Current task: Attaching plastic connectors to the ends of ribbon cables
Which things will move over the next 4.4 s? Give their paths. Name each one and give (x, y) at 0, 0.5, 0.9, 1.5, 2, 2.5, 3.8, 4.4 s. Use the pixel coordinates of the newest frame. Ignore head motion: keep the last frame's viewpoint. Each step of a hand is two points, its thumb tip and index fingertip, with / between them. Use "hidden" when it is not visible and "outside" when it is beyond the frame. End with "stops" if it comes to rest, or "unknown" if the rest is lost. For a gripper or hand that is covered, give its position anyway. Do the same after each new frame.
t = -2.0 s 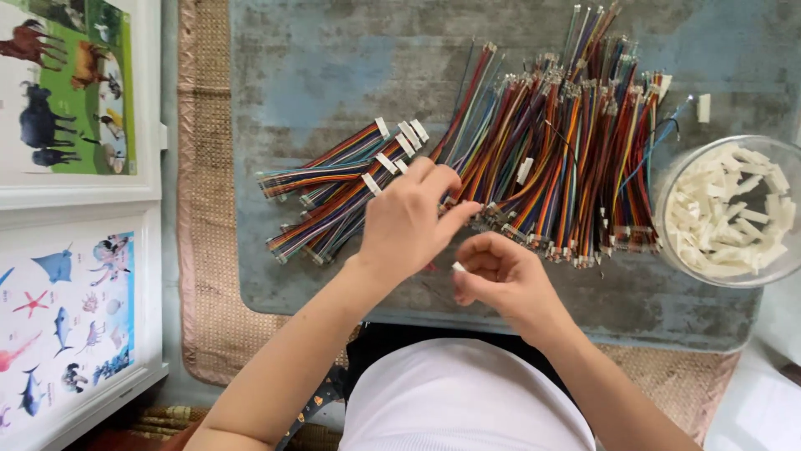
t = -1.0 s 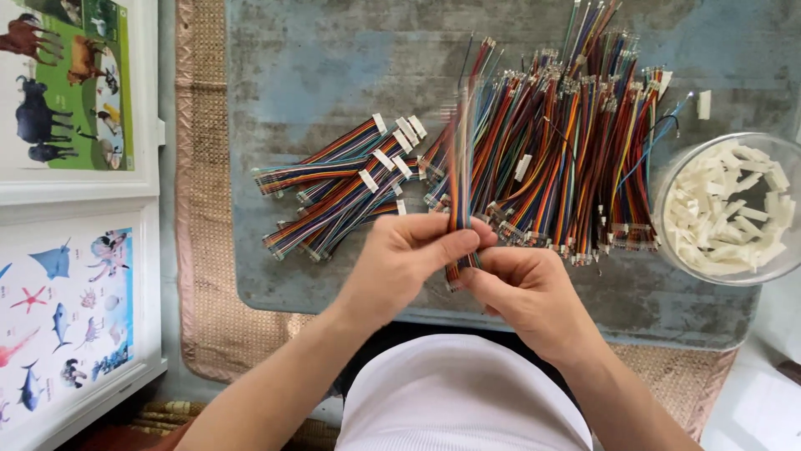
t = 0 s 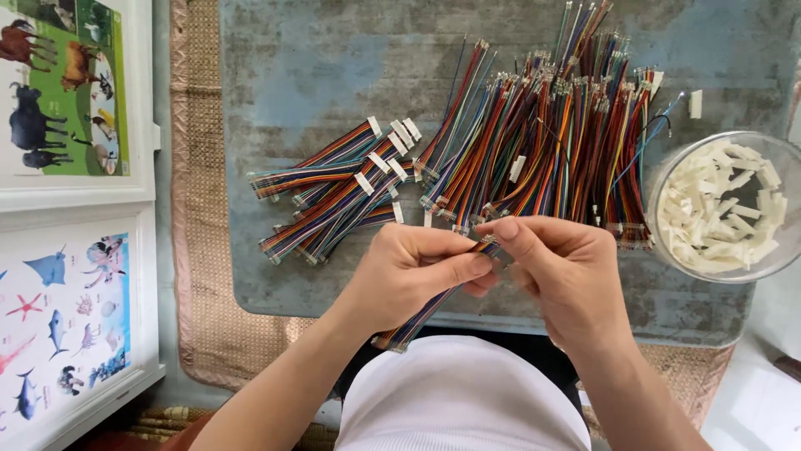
rainbow ribbon cable: (436, 298) (436, 302) (432, 303) (423, 289) (457, 285) (477, 306) (399, 300) (404, 295)
white plastic connector: hidden hidden (534, 299) hidden hidden (477, 289) (484, 287) (486, 278)
left hand: (487, 264)/(488, 278) (486, 270)/(494, 279) (480, 267)/(487, 277) (470, 252)/(479, 253) (467, 294)/(480, 293) (477, 321)/(490, 318) (461, 301)/(450, 315) (468, 294)/(454, 306)
right hand: (502, 224)/(484, 228) (501, 226)/(520, 274) (507, 229)/(519, 282) (507, 230)/(479, 216) (482, 282)/(471, 272) (486, 297)/(465, 277) (496, 294)/(478, 276) (493, 284)/(480, 270)

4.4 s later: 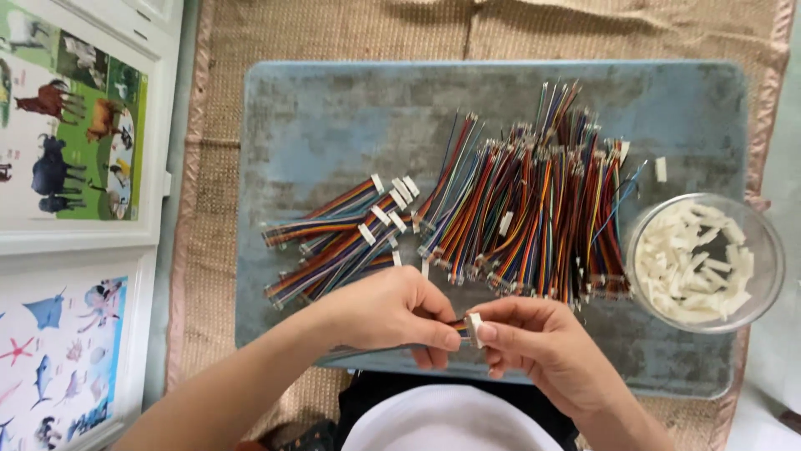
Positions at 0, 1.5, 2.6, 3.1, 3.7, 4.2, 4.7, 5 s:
rainbow ribbon cable: (398, 346) (428, 316) (340, 269) (310, 278) stops
white plastic connector: (474, 330) (469, 315) (384, 245) (356, 245) stops
rainbow ribbon cable: hidden hidden hidden (456, 222) (465, 239) (455, 236) (478, 263) (508, 244)
white plastic connector: (506, 223) (506, 223) hidden hidden hidden (508, 341) (515, 342) (514, 342)
left hand: (457, 345)/(445, 357) (449, 323)/(426, 339) (368, 256)/(368, 262) (430, 262)/(430, 280) (453, 281)/(442, 304) (437, 283)/(429, 304) (463, 258)/(490, 278) (445, 238)/(489, 256)
right hand: (481, 335)/(470, 321) (472, 319)/(471, 307) (498, 228)/(494, 215) (485, 228)/(491, 221) unknown

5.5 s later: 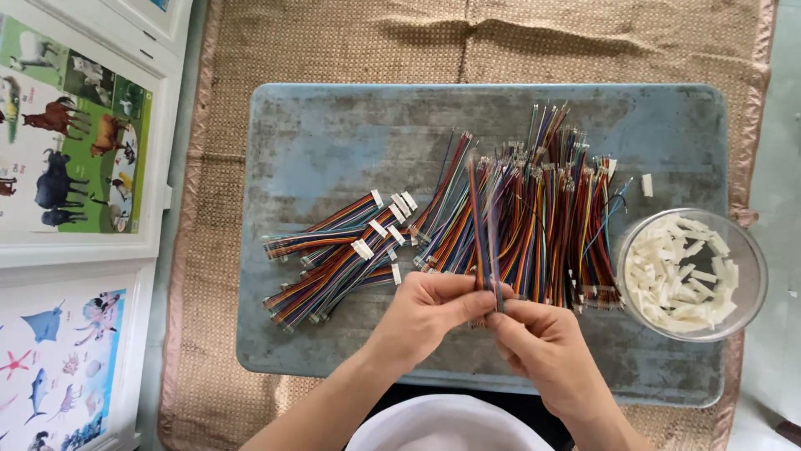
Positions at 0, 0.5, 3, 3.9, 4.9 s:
rainbow ribbon cable: (486, 238) (468, 262) (432, 338) (437, 349) (435, 328)
white plastic connector: (512, 341) (511, 341) hidden (526, 337) (517, 316)
left hand: (493, 302)/(507, 289) (477, 276)/(491, 277) (474, 306)/(476, 311) (484, 318)/(484, 329) (473, 300)/(479, 308)
right hand: (492, 318)/(516, 348) (475, 340)/(485, 364) outside (497, 287)/(518, 328) (523, 273)/(499, 246)

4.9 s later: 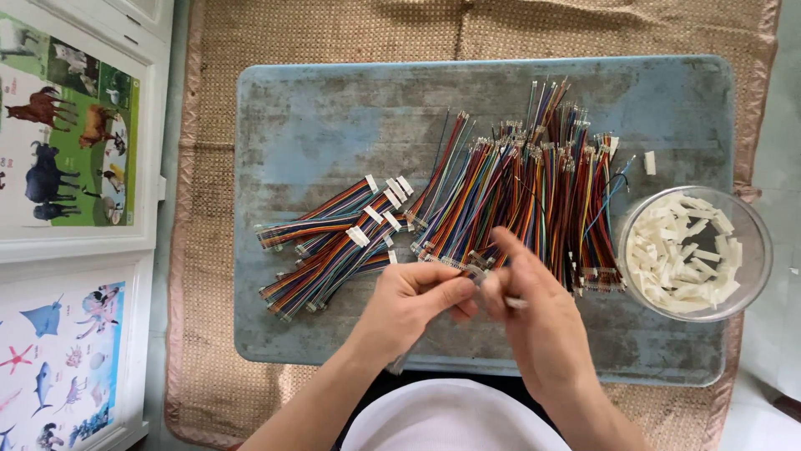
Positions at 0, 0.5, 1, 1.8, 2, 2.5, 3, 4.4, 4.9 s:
rainbow ribbon cable: (432, 316) (464, 305) (485, 339) (410, 340) (413, 341) (414, 340) (408, 336) (441, 322) (452, 320)
white plastic connector: (516, 302) (477, 293) (473, 316) (491, 322) (493, 323) (488, 319) (487, 319) (478, 312) (475, 319)
left hand: (470, 287)/(477, 294) (468, 316)/(479, 313) (479, 346)/(476, 361) (471, 336)/(464, 350) (474, 337)/(466, 351) (472, 331)/(461, 346) (470, 331)/(456, 344) (464, 308)/(461, 330) (453, 325)/(443, 346)
right hand: (521, 259)/(497, 231) (493, 300)/(478, 276) (483, 313)/(464, 304) (497, 330)/(484, 309) (497, 328)/(483, 311) (494, 326)/(478, 307) (494, 328)/(482, 307) (478, 320)/(474, 313) (474, 327)/(473, 324)

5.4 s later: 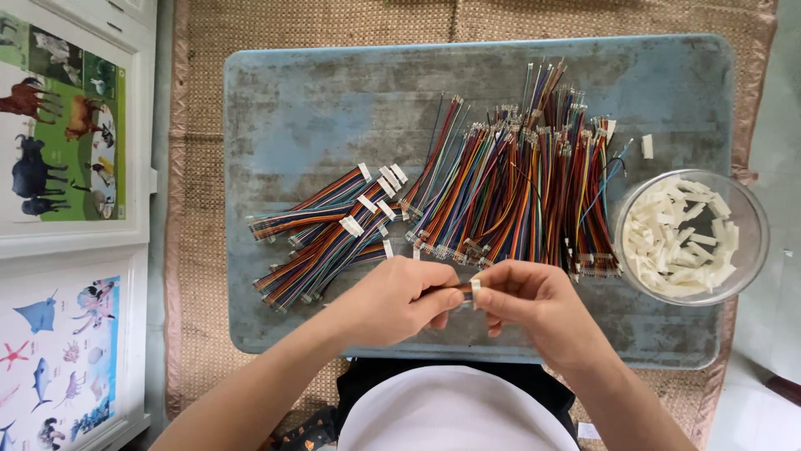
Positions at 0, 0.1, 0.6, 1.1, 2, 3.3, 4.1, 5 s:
rainbow ribbon cable: (444, 293) (443, 293) (438, 288) (320, 239) (318, 253) stops
white plastic connector: (476, 293) (478, 291) (473, 285) (369, 209) stops
handful of white plastic connectors: hidden hidden hidden hidden hidden (701, 235) (707, 242) (500, 318)
left hand: (458, 298)/(437, 318) (459, 302)/(439, 318) (456, 294)/(438, 304) (362, 227)/(375, 228) (409, 241)/(409, 218) (423, 258)/(425, 236) (463, 265)/(432, 237) (460, 288)/(483, 262)
right hand: (476, 298)/(473, 291) (479, 296)/(477, 289) (474, 290)/(473, 282) (637, 221)/(638, 212) (646, 212)/(648, 234) (730, 182)/(707, 234) (725, 203)/(734, 182) (464, 285)/(470, 316)

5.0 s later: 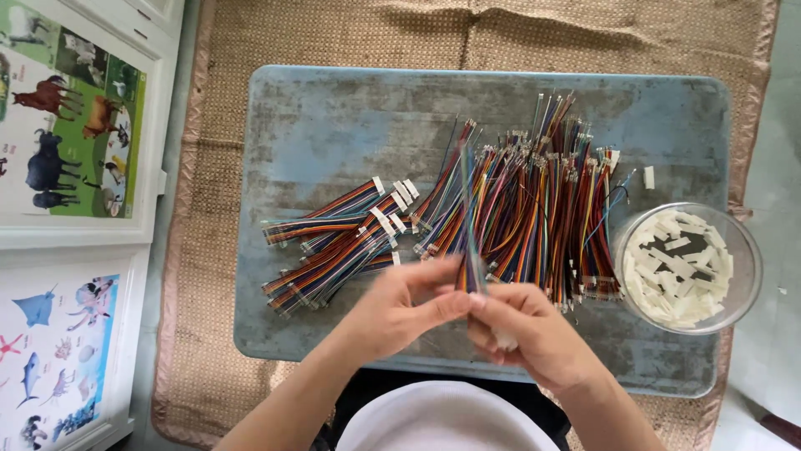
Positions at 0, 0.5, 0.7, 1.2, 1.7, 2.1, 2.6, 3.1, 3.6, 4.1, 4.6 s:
rainbow ribbon cable: (469, 225) (497, 239) (478, 234) (466, 261) (469, 258) (470, 270) (472, 278) (490, 236) (458, 245) (465, 323) (459, 325)
handful of white plastic connectors: (504, 338) (519, 348) (510, 350) (520, 364) (521, 365) (533, 363) (535, 367) hidden hidden hidden hidden
left hand: (469, 306)/(491, 282) (478, 296)/(495, 301) (478, 290)/(494, 271) (473, 271)/(489, 256) (484, 284)/(499, 285) (470, 245)/(480, 258) (459, 215)/(476, 198) (506, 291)/(521, 282) (459, 211)/(473, 214) (517, 289)/(513, 304) (506, 293)/(515, 293)
right hand: (470, 304)/(475, 334) (483, 305)/(502, 333) (476, 309)/(495, 343) (480, 325)/(450, 341) (483, 325)/(470, 354) (502, 325)/(475, 341) (499, 331)/(470, 348) (499, 303)/(516, 339) (475, 311)/(451, 328) (521, 257)/(501, 254) (521, 260)/(505, 274)

